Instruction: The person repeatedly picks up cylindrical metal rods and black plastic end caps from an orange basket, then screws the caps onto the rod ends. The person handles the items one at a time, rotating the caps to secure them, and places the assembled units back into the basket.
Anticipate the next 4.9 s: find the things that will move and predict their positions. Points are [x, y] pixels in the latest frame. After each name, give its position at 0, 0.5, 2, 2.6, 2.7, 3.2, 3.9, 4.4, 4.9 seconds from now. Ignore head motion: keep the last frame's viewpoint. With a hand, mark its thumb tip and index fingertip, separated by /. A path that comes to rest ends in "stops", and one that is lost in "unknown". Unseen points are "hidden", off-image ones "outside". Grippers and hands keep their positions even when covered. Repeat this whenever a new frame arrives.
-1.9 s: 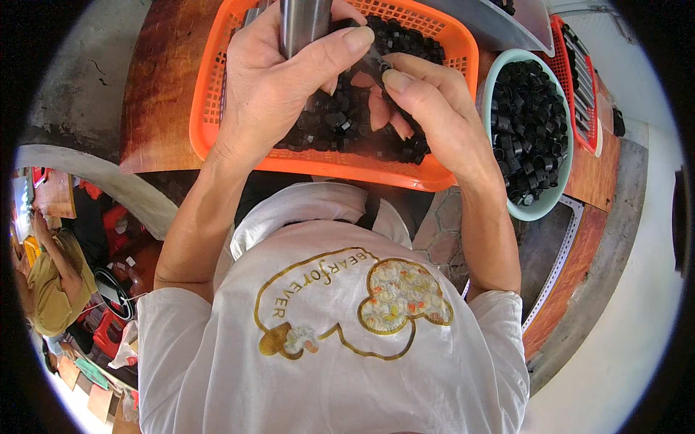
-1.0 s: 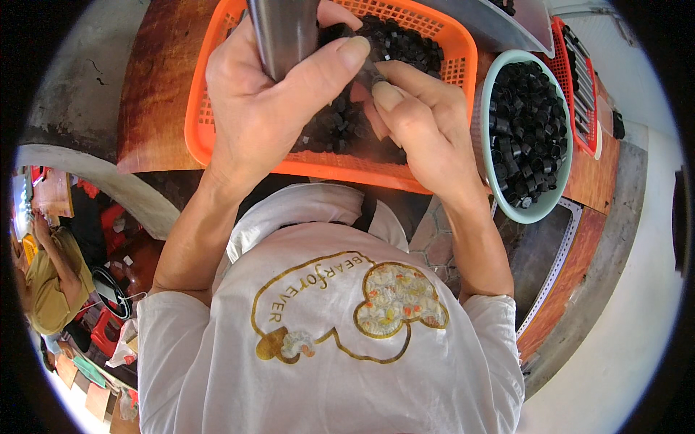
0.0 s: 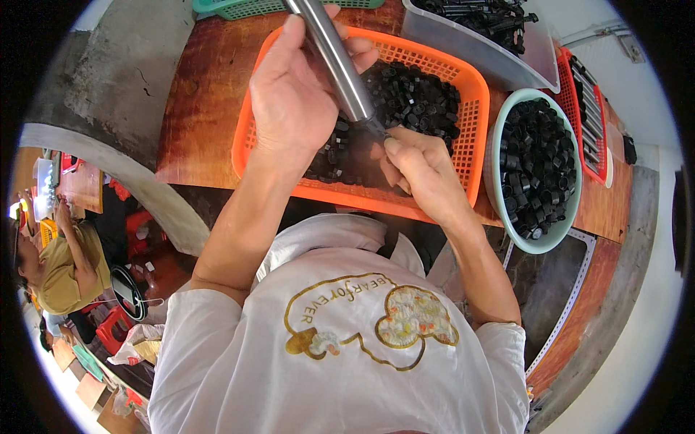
silver metal tube: [329, 54] [331, 51] [349, 70] [358, 85] [359, 86] [355, 89] [357, 89] stops
left hand: [275, 19]/[321, 15] [275, 16]/[329, 3] outside/[344, 11] [336, 10]/[353, 32] [337, 14]/[354, 37] [319, 17]/[344, 39] [312, 6]/[346, 25] outside/[352, 22] [323, 7]/[347, 38]
right hand: [386, 139]/[372, 158] [386, 131]/[370, 156] [386, 126]/[375, 154] [368, 145]/[371, 127] [370, 149]/[374, 116] [364, 153]/[361, 132] [383, 130]/[381, 159] [380, 129]/[374, 152] [369, 148]/[383, 103]

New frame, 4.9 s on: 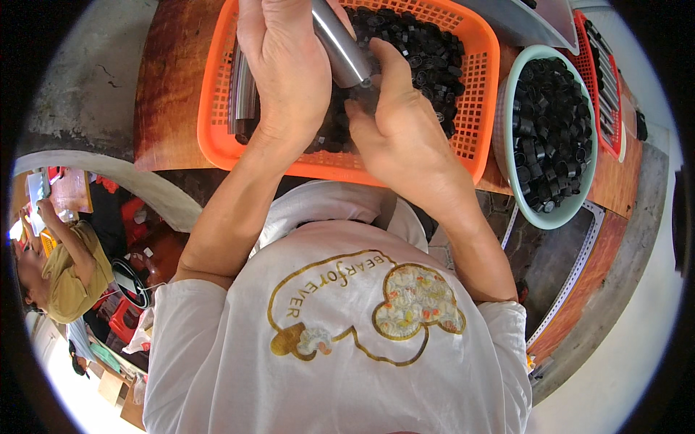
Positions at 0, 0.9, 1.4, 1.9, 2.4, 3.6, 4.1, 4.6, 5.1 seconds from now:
black plastic end cap insert: [365, 91] [358, 85] stops
right hand: [355, 110]/[370, 57] [363, 88]/[363, 116] [361, 89]/[347, 101] [359, 87]/[345, 101] [362, 88]/[348, 105] [342, 109]/[362, 50] [340, 105]/[356, 65] [356, 89]/[339, 93] [359, 90]/[343, 99]

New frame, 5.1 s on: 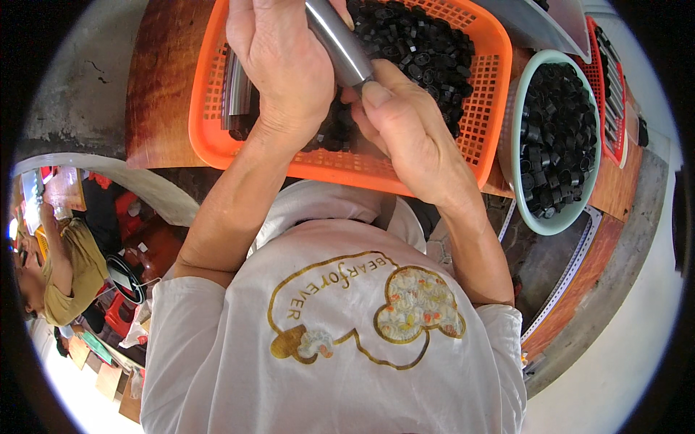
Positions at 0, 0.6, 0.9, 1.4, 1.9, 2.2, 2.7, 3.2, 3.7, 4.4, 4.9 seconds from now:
silver metal tube: [335, 38] [334, 39] [337, 41] [332, 41] [335, 42] [332, 41] [336, 40] [339, 32] [313, 23] [322, 33] [322, 34]
right hand: [365, 91]/[345, 98] [366, 92]/[347, 100] [367, 92]/[347, 104] [366, 87]/[369, 109] [363, 89]/[352, 103] [361, 89]/[366, 100] [363, 89]/[361, 69] [373, 87]/[374, 58] [372, 89]/[372, 63] [366, 99]/[351, 108] [364, 94]/[351, 110]

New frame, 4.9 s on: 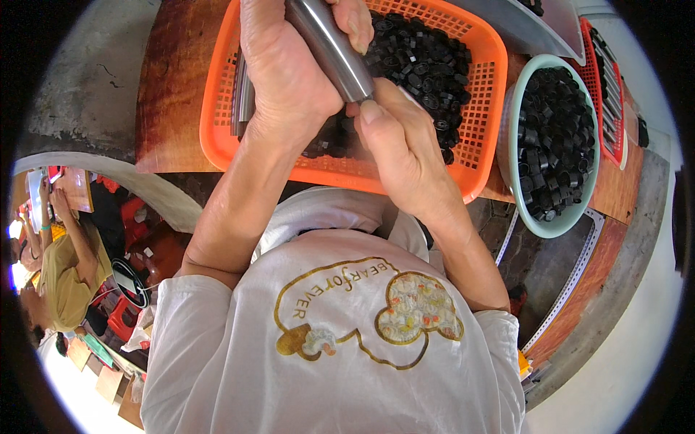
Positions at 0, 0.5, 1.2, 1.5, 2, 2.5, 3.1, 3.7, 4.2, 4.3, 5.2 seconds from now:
black plastic end cap insert: [364, 103] [359, 102] [362, 112] [359, 97] [359, 100] [358, 101] [354, 96] [349, 90] [355, 91] stops
right hand: [365, 101]/[354, 117] [361, 102]/[360, 70] [355, 125]/[366, 71] [351, 117]/[366, 67] [360, 104]/[349, 127] [360, 98]/[345, 118] [359, 97]/[344, 116] [351, 93]/[346, 117] [357, 95]/[355, 113] [358, 96]/[355, 114] [363, 92]/[357, 113]

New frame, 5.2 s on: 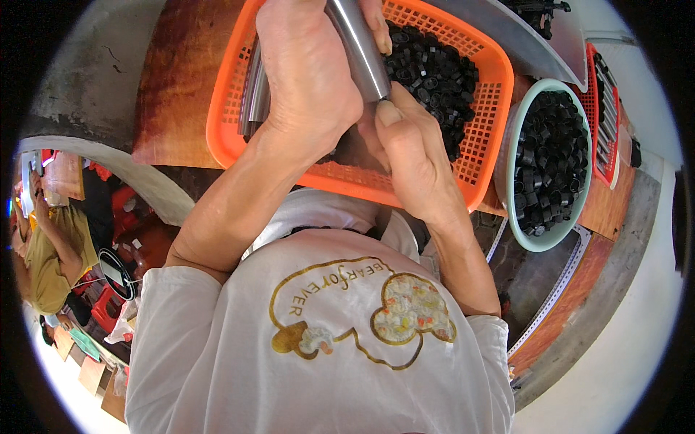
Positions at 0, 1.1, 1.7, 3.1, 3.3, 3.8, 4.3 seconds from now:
silver metal tube: [357, 46] [364, 41] [336, 10] [350, 29] [360, 39] [365, 34] [369, 53]
black plastic end cap insert: [378, 104] [388, 122] [388, 100] [388, 115] [393, 112] [401, 128] [410, 136]
left hand: outside outside outside outside outside/[353, 1] outside/[370, 31] outside
right hand: [381, 105]/[368, 123] [357, 131]/[370, 58] [377, 124]/[403, 76] [368, 147]/[418, 91] [362, 134]/[412, 97] [370, 132]/[424, 66] [380, 141]/[439, 75]

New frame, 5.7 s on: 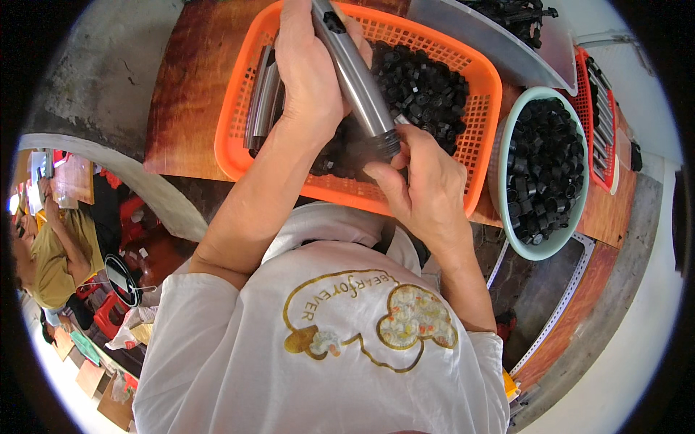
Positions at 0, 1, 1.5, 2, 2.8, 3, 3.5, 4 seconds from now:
silver metal tube: [352, 67] [360, 78] [341, 69] [350, 73] [351, 74] [355, 75] [355, 73] [389, 67]
black plastic end cap insert: [386, 143] [374, 163] [384, 127] [397, 133] [397, 145] [397, 146] [392, 145] [420, 120]
left hand: outside/[327, 12] outside/[361, 26] outside/[314, 17] outside/[316, 16] outside/[319, 18] outside/[330, 18] outside/[332, 19] outside/[341, 5]
right hand: [359, 168]/[394, 122] [345, 191]/[389, 96] [357, 145]/[406, 109] [361, 136]/[408, 98] [353, 154]/[409, 119] [357, 154]/[399, 120] [359, 147]/[397, 120] [394, 136]/[423, 94]

